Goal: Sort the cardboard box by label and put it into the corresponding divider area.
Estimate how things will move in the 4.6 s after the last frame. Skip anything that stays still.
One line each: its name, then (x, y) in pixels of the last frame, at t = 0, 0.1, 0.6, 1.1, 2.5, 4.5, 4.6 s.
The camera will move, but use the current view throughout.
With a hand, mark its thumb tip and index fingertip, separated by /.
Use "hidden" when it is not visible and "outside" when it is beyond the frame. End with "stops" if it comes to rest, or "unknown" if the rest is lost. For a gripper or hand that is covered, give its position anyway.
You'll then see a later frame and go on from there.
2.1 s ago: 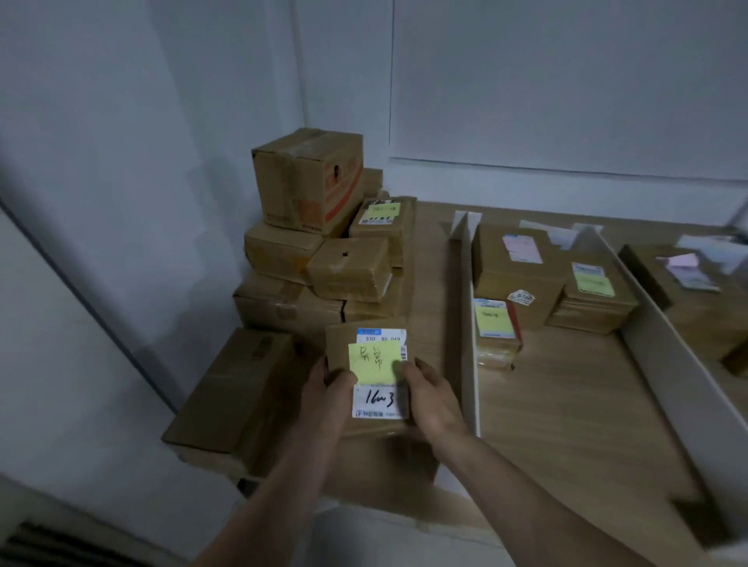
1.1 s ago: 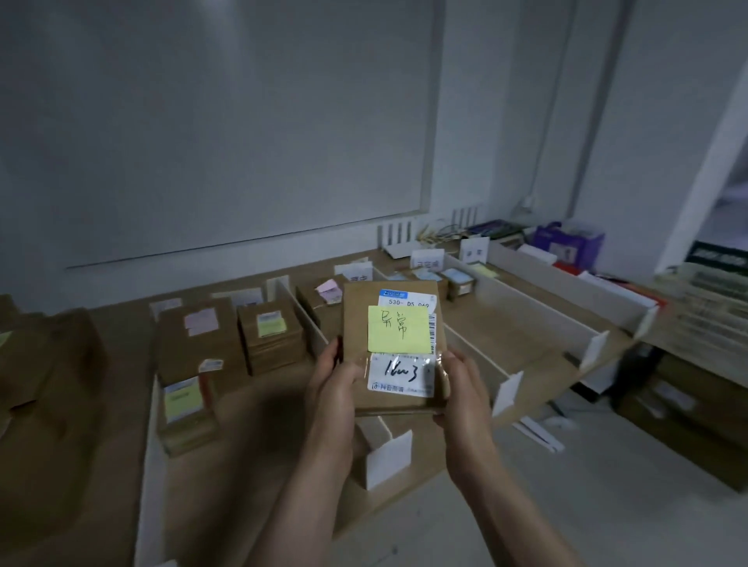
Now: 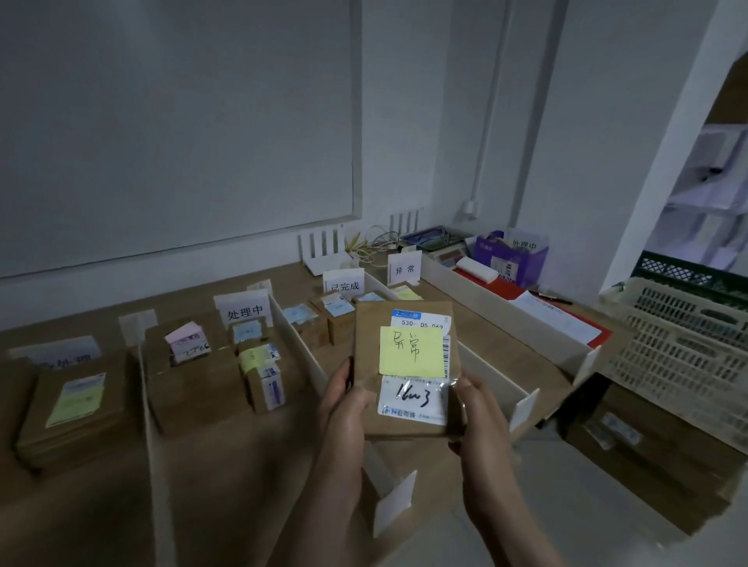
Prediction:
small cardboard box with yellow note and 16-3 label: (407, 368) (441, 350) (511, 295) (499, 265) (456, 276) (493, 266) (493, 266)
left hand: (372, 396)/(373, 358) (406, 378)/(397, 345) (490, 319)/(481, 300) (486, 283)/(482, 265) (451, 301)/(439, 294) (464, 290)/(442, 285) (461, 293)/(435, 288)
right hand: (461, 378)/(444, 370) (482, 359)/(468, 353) (538, 310)/(529, 310) (521, 274)/(513, 278) (460, 289)/(460, 292) unknown

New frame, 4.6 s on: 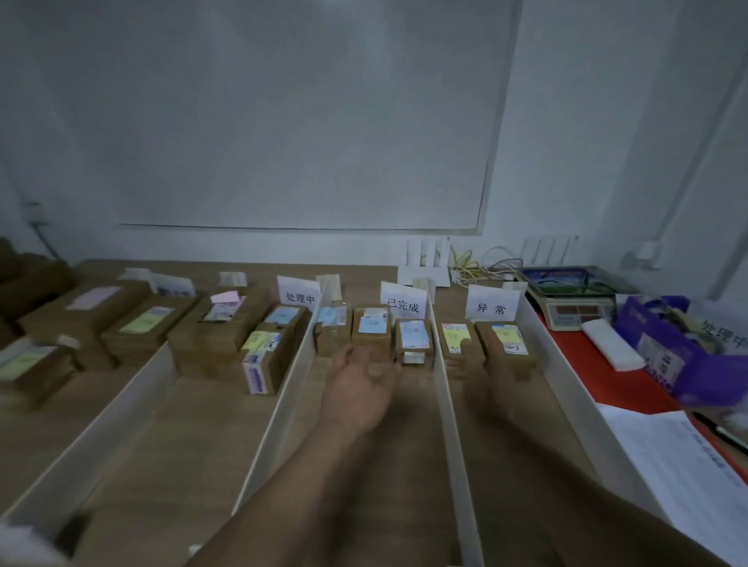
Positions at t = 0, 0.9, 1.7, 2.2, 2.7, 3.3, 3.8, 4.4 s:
left hand: (394, 362)/(376, 341) (109, 367)/(77, 354) outside outside outside outside outside outside
right hand: (460, 335)/(473, 330) (197, 311)/(228, 284) outside outside outside outside outside outside

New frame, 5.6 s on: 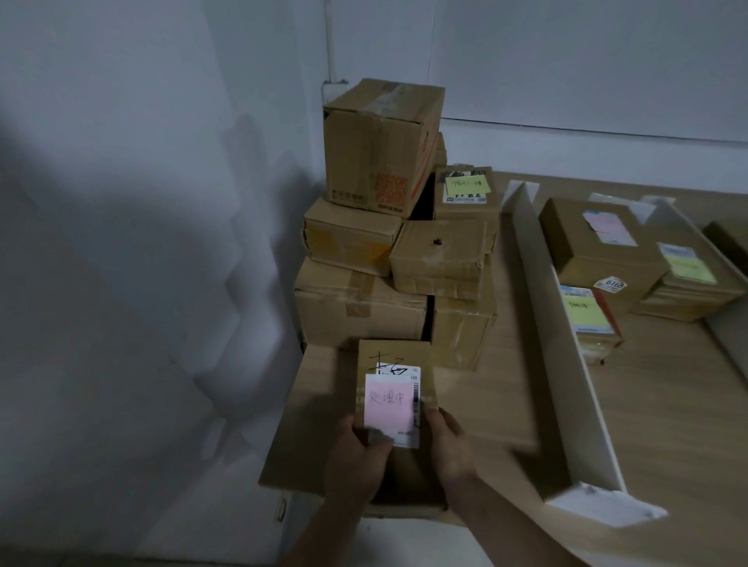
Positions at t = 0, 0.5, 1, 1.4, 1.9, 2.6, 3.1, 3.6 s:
long cardboard box with pink note: (395, 419) (405, 426) (601, 440) outside outside outside outside outside
left hand: (391, 435)/(367, 421) (378, 424)/(361, 435) (645, 482)/(583, 458) outside outside outside outside outside
right hand: (425, 405)/(418, 408) (445, 410)/(425, 417) outside/(695, 460) outside outside outside outside outside

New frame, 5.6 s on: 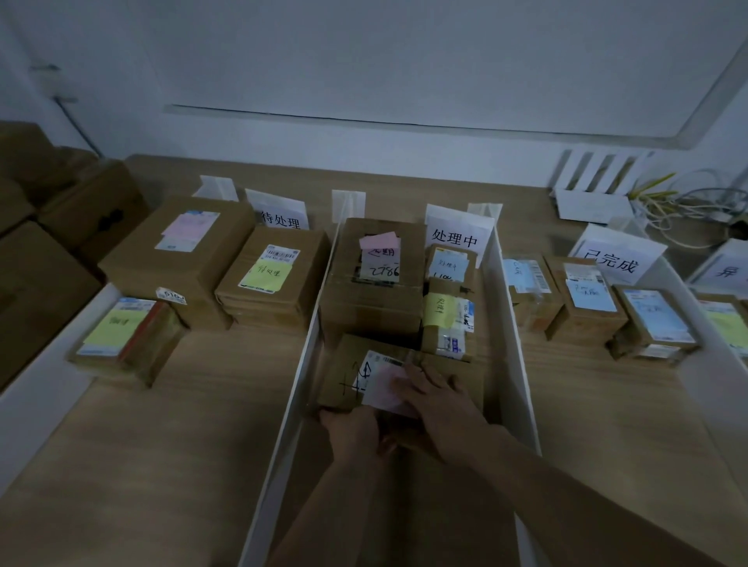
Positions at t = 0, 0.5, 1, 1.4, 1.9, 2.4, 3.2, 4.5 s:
long cardboard box with pink note: (401, 388) (400, 376) (400, 374) (399, 372) (389, 376) (373, 388) (321, 518) hidden
right hand: (407, 428)/(390, 374) (415, 413)/(391, 361) (413, 407)/(392, 359) (412, 407)/(409, 350) (396, 416)/(404, 354) (391, 441)/(402, 355) (231, 499)/(288, 387) outside

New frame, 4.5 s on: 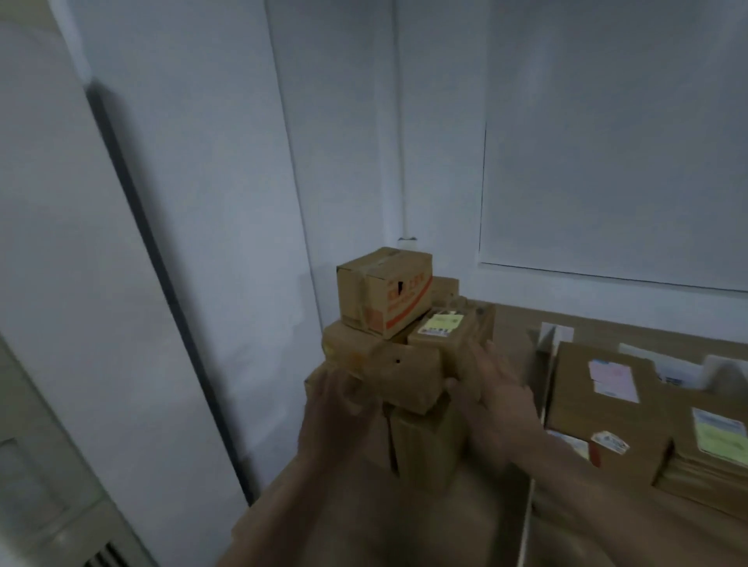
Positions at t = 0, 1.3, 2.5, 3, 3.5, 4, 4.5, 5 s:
large cardboard box with red print and yellow note: (385, 290) (375, 264) (398, 283) (395, 307) (395, 293) (430, 283) (502, 310) (653, 402)
left hand: (376, 400)/(360, 379) (343, 251)/(346, 265) (348, 266)/(365, 271) (350, 280)/(363, 294) (347, 261)/(370, 276) (353, 248)/(387, 267) (440, 278)/(440, 274) (557, 334)/(571, 344)
right hand: (448, 374)/(460, 339) (382, 272)/(390, 257) (424, 291)/(417, 280) (418, 280)/(415, 291) (423, 267)/(411, 274) (453, 269)/(469, 281) (593, 308)/(563, 320) outside

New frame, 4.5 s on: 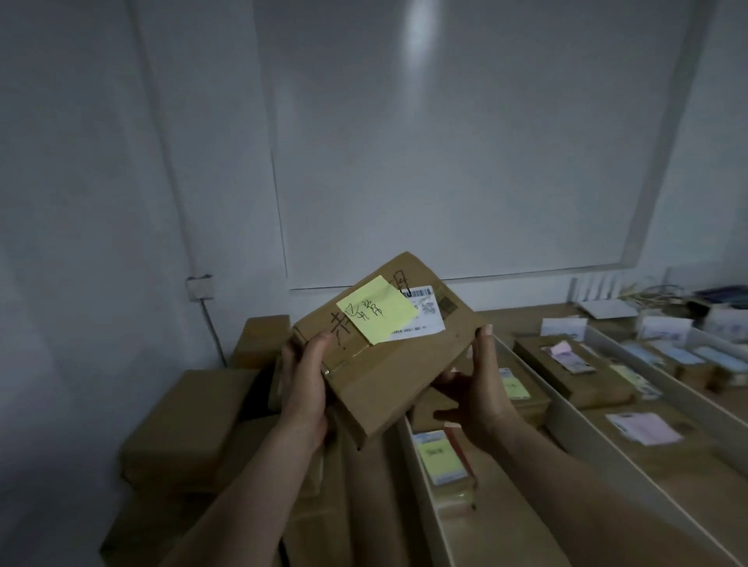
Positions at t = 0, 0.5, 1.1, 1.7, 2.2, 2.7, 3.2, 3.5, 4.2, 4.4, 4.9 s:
large cardboard box with red print and yellow note: (386, 345) (544, 393) (703, 391) outside outside outside outside outside outside outside outside
left hand: (332, 331)/(319, 324) (483, 362)/(469, 363) (608, 345)/(610, 357) (712, 365)/(715, 375) outside outside outside outside outside outside outside
right hand: (486, 327)/(443, 340) (678, 375)/(610, 387) outside outside outside outside outside outside outside outside outside

